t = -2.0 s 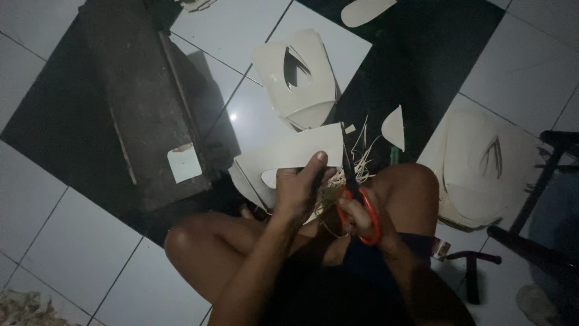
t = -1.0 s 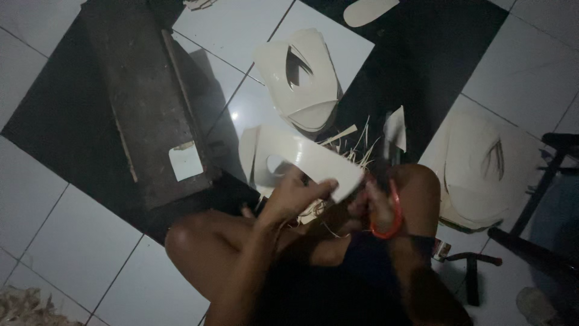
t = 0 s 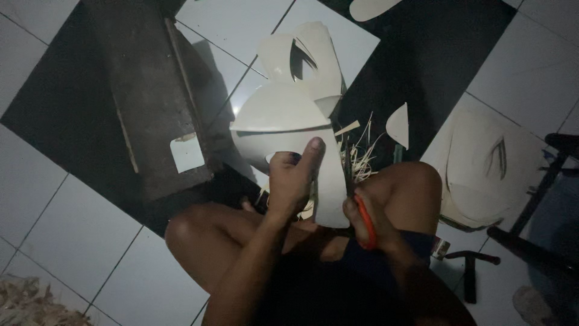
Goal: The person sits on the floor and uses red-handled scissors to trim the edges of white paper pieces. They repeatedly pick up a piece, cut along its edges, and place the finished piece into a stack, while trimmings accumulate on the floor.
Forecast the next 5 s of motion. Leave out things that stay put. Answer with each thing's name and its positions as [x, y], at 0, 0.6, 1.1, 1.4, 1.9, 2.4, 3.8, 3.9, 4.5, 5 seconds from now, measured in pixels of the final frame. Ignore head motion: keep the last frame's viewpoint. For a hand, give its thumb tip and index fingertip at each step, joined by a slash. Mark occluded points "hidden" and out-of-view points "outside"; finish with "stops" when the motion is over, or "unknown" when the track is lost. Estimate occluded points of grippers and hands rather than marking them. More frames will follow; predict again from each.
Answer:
red-handled scissors: [357, 203] [356, 206] [359, 199] [360, 206] [358, 196] [357, 199] [365, 201] [370, 201] [362, 210] [357, 210]
white U-shaped paper piece: [294, 143] [298, 147] [303, 155] [301, 154] [306, 162] [306, 161] [301, 168] [301, 169] [307, 157] [306, 155]
left hand: [317, 141]/[322, 162] [325, 146]/[330, 166] [335, 163]/[335, 177] [324, 157]/[327, 158] [327, 158]/[331, 156] [325, 159]/[329, 155] [322, 181]/[320, 176] [323, 187]/[317, 182] [339, 193]/[307, 141] [334, 174]/[304, 131]
right hand: [346, 204]/[344, 210] [346, 203]/[344, 215] [353, 196]/[349, 211] [347, 204]/[344, 220] [351, 196]/[344, 210] [354, 197]/[345, 216] [365, 206]/[354, 225] [369, 200]/[347, 209] [342, 220]/[334, 216] [345, 219]/[343, 213]

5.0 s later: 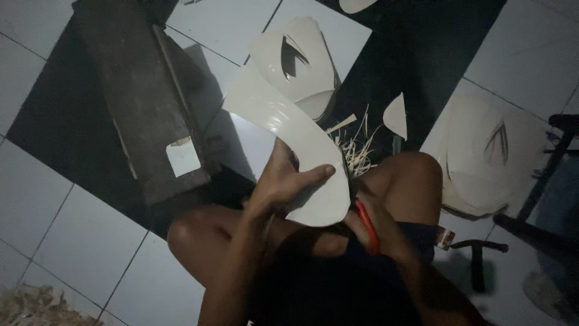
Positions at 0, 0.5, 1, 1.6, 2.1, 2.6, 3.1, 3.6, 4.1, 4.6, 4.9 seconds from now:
white U-shaped paper piece: [302, 152] [305, 153] [307, 151] [315, 150] [315, 151] [313, 150] [312, 151] [292, 139] [302, 147] [304, 155] [309, 160]
left hand: [331, 170]/[300, 129] [331, 179]/[303, 136] [329, 165]/[304, 131] [322, 159]/[270, 123] [327, 160]/[315, 135] [336, 173]/[319, 134] [339, 175]/[317, 125] [326, 166]/[320, 144] [336, 178]/[317, 137] [330, 191]/[305, 125] [334, 204]/[313, 136]
right hand: [347, 214]/[344, 208] [344, 212]/[345, 217] [342, 209]/[340, 207] [347, 206]/[343, 216] [345, 209]/[343, 219] [350, 212]/[343, 210] [349, 212]/[345, 210] [358, 211]/[346, 219] [357, 214]/[353, 219] [352, 221]/[346, 229] [349, 219]/[346, 218]

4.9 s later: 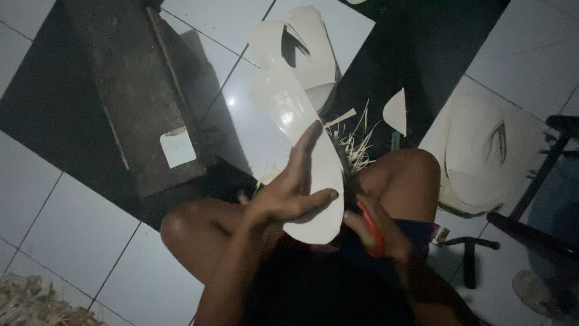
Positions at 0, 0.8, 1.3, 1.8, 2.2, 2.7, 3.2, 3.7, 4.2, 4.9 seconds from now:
red-handled scissors: [360, 206] [362, 206] [362, 188] [362, 187] [364, 184] [366, 179] [369, 190] [423, 181] [430, 168] [348, 68]
white U-shaped paper piece: [308, 154] [317, 158] [328, 168] [331, 177] [335, 181] [323, 169] [325, 166] [343, 165] [339, 149] [293, 60]
left hand: [331, 199]/[312, 129] [331, 180]/[306, 126] [353, 188]/[335, 133] [342, 168]/[325, 124] [347, 172]/[332, 131] [331, 155]/[319, 122] [338, 168]/[328, 132] [310, 179]/[305, 151] [308, 199]/[290, 149] [304, 93]/[275, 61]
right hand: [345, 214]/[342, 213] [348, 212]/[345, 215] [354, 197]/[354, 189] [348, 192]/[347, 182] [347, 189]/[348, 190] [351, 188]/[346, 185] [343, 203]/[343, 198] [391, 189]/[402, 171] [401, 173]/[408, 160] [331, 70]/[348, 58]

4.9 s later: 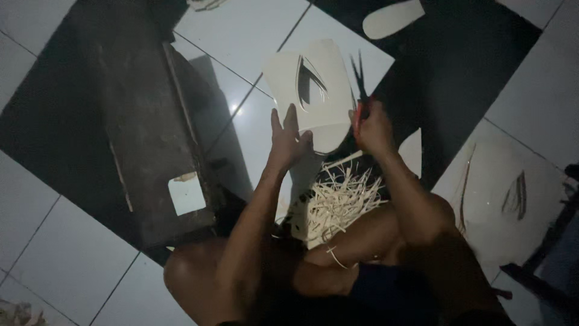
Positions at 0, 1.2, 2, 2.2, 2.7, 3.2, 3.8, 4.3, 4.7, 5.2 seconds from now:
red-handled scissors: [363, 101] [480, 198] [499, 197] [450, 192] [440, 218] [465, 204] [425, 223] [387, 177] [395, 194] [400, 217]
white U-shaped paper piece: [507, 201] [507, 201] [432, 201] [382, 198] [352, 217] [365, 214] [310, 224] [312, 255] [306, 175] [312, 223]
left hand: [317, 125]/[288, 91] [309, 204]/[307, 184] [371, 246]/[380, 204] [371, 241]/[369, 222] [310, 192]/[304, 164] [374, 256]/[371, 220] [325, 230]/[245, 111] [340, 267]/[282, 160] [328, 248]/[300, 179] [311, 260]/[327, 245]
right hand: [345, 103]/[363, 91] [472, 199]/[483, 200] [445, 194]/[445, 196] [414, 193]/[409, 198] [394, 217]/[398, 212] [409, 209]/[420, 205] [419, 245]/[402, 235] [357, 209]/[348, 210] [356, 205]/[354, 212] [376, 222]/[375, 223]

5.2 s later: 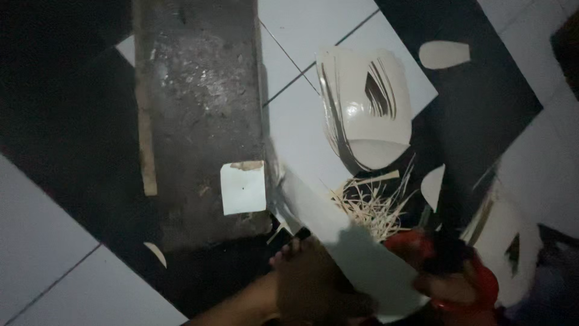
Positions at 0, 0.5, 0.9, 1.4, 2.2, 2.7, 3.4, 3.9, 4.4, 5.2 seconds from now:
red-handled scissors: [445, 254] [381, 244] [374, 272] [359, 249] [392, 259] [369, 245] [374, 259] [385, 274] [370, 302] [368, 287]
white U-shaped paper piece: [348, 245] [291, 216] [259, 198] [277, 187] [336, 194] [322, 202] [324, 210] [348, 216] [370, 165] [365, 180]
left hand: [361, 290]/[365, 272] [309, 251]/[307, 242] [284, 224]/[269, 221] [309, 221]/[304, 208] [372, 211]/[375, 209] [361, 214]/[365, 206] [372, 210]/[365, 195] [402, 232]/[391, 229] [387, 236]/[377, 202] [378, 244]/[372, 200]
right hand: [419, 255]/[409, 254] [361, 251]/[358, 257] [361, 276]/[365, 289] [348, 260]/[349, 262] [350, 283]/[360, 257] [351, 259]/[341, 244] [353, 274]/[345, 261] [366, 265]/[360, 259] [361, 299]/[353, 294] [354, 289]/[348, 291]

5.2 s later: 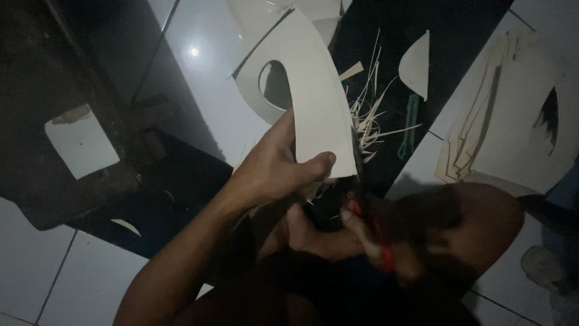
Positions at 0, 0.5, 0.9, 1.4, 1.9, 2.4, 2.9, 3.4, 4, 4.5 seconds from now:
red-handled scissors: [366, 206] [365, 188] [359, 188] [362, 187] [354, 186] [360, 184] [348, 191] [358, 177] [362, 169] [366, 182]
white U-shaped paper piece: [303, 89] [300, 83] [297, 88] [299, 101] [294, 106] [302, 120] [285, 128] [291, 130] [299, 136] [286, 132]
left hand: [329, 161]/[322, 111] [339, 143]/[317, 89] [333, 144]/[309, 89] [333, 150]/[316, 107] [318, 128]/[307, 101] [332, 148]/[324, 129] [322, 131]/[312, 116] [334, 145]/[314, 130] [342, 161]/[326, 141] [311, 136]/[300, 131]
right hand: [350, 212]/[346, 216] [329, 185]/[326, 183] [393, 223]/[389, 214] [403, 228]/[399, 218] [398, 233]/[394, 222] [401, 245]/[396, 233] [405, 249]/[399, 236] [406, 223]/[414, 212] [414, 216]/[429, 204] [411, 195]/[438, 180]

